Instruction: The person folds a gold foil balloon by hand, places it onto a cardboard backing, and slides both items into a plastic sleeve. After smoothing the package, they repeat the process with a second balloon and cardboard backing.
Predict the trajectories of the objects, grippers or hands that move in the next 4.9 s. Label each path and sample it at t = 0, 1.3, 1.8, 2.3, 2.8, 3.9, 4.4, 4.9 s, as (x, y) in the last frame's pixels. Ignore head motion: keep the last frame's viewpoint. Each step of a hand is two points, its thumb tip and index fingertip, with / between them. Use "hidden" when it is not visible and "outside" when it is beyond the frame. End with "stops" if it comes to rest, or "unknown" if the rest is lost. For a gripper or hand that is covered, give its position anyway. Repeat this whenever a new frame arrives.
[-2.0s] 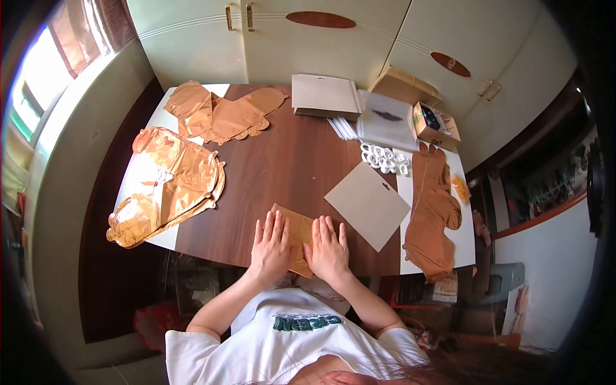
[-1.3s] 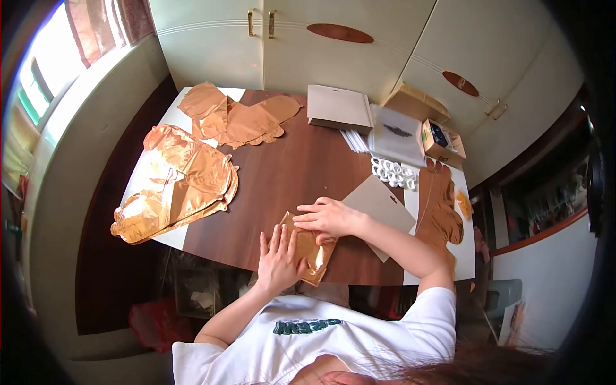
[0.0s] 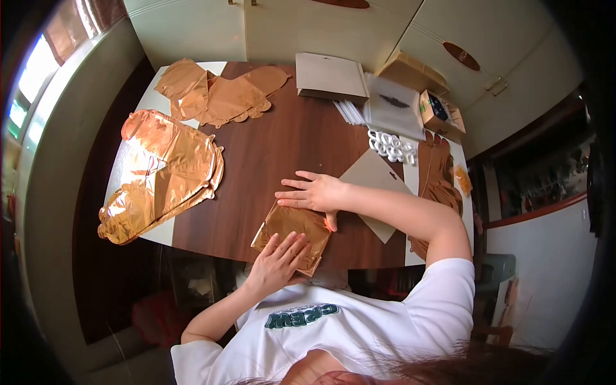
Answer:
folded gold foil balloon: (293, 237) (294, 239) (291, 235) (310, 233) (312, 234) (317, 233) (314, 234) (314, 219)
cardboard backing card: (376, 192) (377, 196) (329, 232) (315, 232) (315, 233) (316, 231) (315, 232) (314, 217)
left hand: (303, 272)/(307, 244) (271, 234)/(280, 229) (269, 228)/(279, 224) (293, 222)/(300, 221) (296, 222)/(303, 221) (314, 265)/(306, 217) (303, 270)/(299, 214) (311, 258)/(295, 207)
right hand: (340, 229)/(281, 201) (354, 209)/(360, 188) (355, 233)/(355, 210) (344, 236)/(343, 211) (340, 248)/(329, 202) (344, 254)/(330, 200) (348, 256)/(330, 200) (353, 229)/(317, 182)

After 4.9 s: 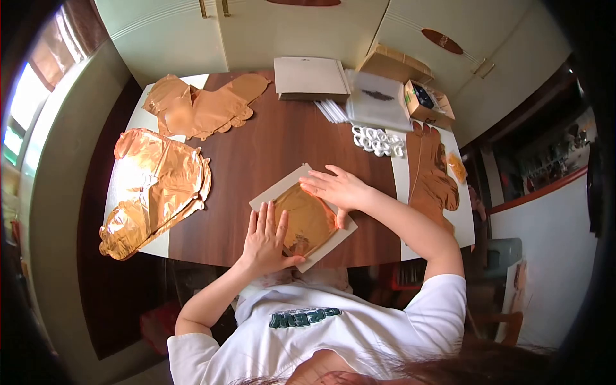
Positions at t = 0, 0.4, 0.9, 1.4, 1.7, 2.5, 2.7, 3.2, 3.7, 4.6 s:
folded gold foil balloon: (302, 220) (302, 217) (302, 217) (303, 218) (300, 217) (309, 220) (311, 221) stops
cardboard backing card: (303, 218) (302, 215) (302, 216) (303, 217) (304, 216) (313, 216) stops
left hand: (302, 260)/(282, 211) (300, 258)/(275, 213) (293, 252)/(283, 217) (284, 246)/(280, 214) (271, 230)/(262, 201) (274, 259)/(281, 236) (276, 257)/(281, 235) (279, 256)/(283, 236) stops
right hand: (344, 228)/(303, 184) (347, 224)/(300, 182) (342, 208)/(295, 178) (312, 220)/(315, 188) (303, 232)/(313, 203) unknown

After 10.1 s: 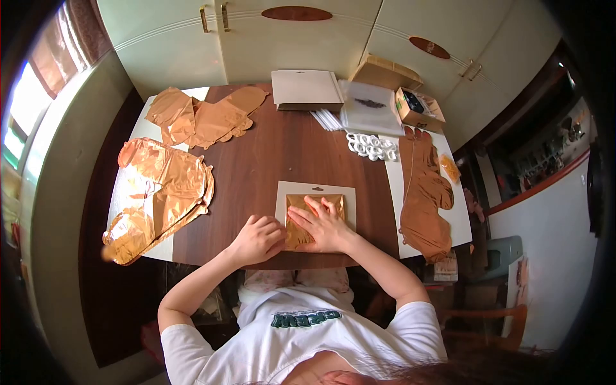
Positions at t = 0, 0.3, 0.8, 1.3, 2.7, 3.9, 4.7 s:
folded gold foil balloon: (314, 222) (313, 222) (313, 222) (314, 222) (312, 224) (282, 255) (279, 255)
cardboard backing card: (315, 218) (315, 218) (316, 218) (316, 218) (315, 220) (288, 251) (283, 252)
left hand: (282, 250)/(284, 233) (292, 248)/(291, 209) (296, 246)/(293, 198) unknown
right hand: (299, 249)/(290, 212) (297, 248)/(296, 205) (298, 250)/(299, 204) (337, 247)/(334, 197) (334, 250)/(340, 202) (320, 244)/(279, 220) (354, 117)/(358, 104)

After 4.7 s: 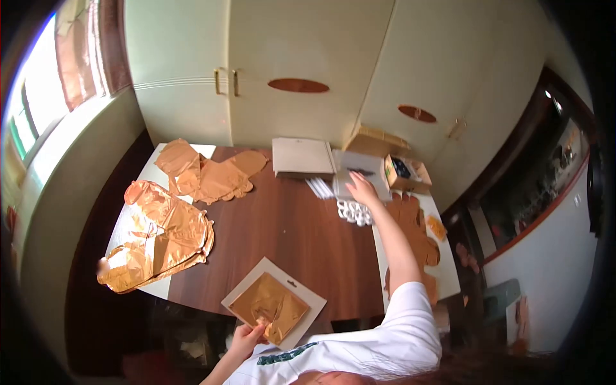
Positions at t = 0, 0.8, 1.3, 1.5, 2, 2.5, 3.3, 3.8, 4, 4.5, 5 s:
folded gold foil balloon: (269, 307) (258, 315) (233, 315) (233, 310) (247, 312) (250, 312) (259, 314) (265, 302) (266, 301) (272, 301) (276, 299)
cardboard backing card: (273, 304) (262, 311) (237, 311) (236, 306) (249, 308) (252, 308) (262, 310) (271, 296) (273, 296) (276, 297) (278, 296)
clear plastic sleeve: (362, 175) (360, 173) (313, 237) (295, 256) (273, 256) (281, 265) (284, 272) (279, 274) (282, 275) (282, 280) (279, 289)
left hand: (261, 325)/(267, 327) (256, 334)/(261, 332) (235, 339)/(241, 336) (236, 333)/(241, 330) (245, 330)/(254, 331) (246, 330)/(254, 333) (258, 330)/(264, 332) (267, 319)/(276, 319) (269, 320)/(277, 319) (270, 325)/(274, 324) (262, 326)/(274, 325)
right hand: (345, 185)/(350, 172) (374, 159)/(375, 158) (302, 227)/(300, 222) (271, 263)/(278, 255) (264, 272)/(260, 260) (270, 277)/(275, 279) (266, 288)/(270, 289) (268, 295)/(270, 294) (272, 297)/(274, 296) (273, 306)/(275, 306) (272, 326)/(268, 315)

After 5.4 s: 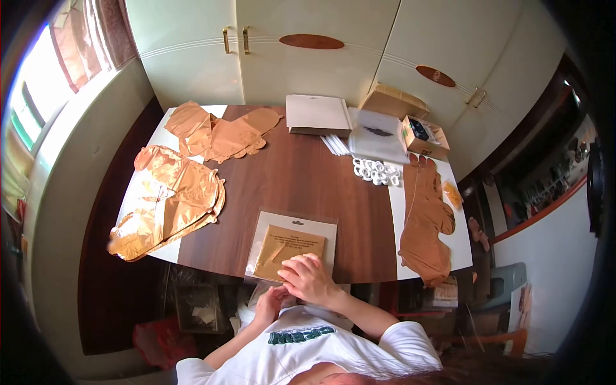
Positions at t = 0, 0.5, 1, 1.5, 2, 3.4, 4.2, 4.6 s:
folded gold foil balloon: (290, 255) (288, 250) (292, 248) (294, 237) (294, 239) (287, 234) stops
cardboard backing card: (292, 251) (290, 246) (292, 243) (294, 235) (295, 238) (286, 231) stops
clear plastic sleeve: (292, 250) (290, 247) (292, 245) (294, 238) (296, 241) (286, 235) stops
white plastic straw: hidden hidden hidden hidden hidden hidden (325, 143) (322, 185)
left hand: (268, 287)/(288, 286) (280, 291)/(291, 288) (274, 274)/(278, 262) (270, 257)/(276, 243) (265, 248)/(272, 236) (272, 263)/(272, 252) (271, 265)/(267, 255) (266, 261)/(265, 258)
right hand: (286, 284)/(281, 272) (294, 281)/(292, 263) (305, 276)/(302, 267) (326, 245)/(321, 239) (365, 173)/(367, 173) (306, 280)/(304, 270) (330, 148)/(331, 149) (330, 193)/(333, 189)

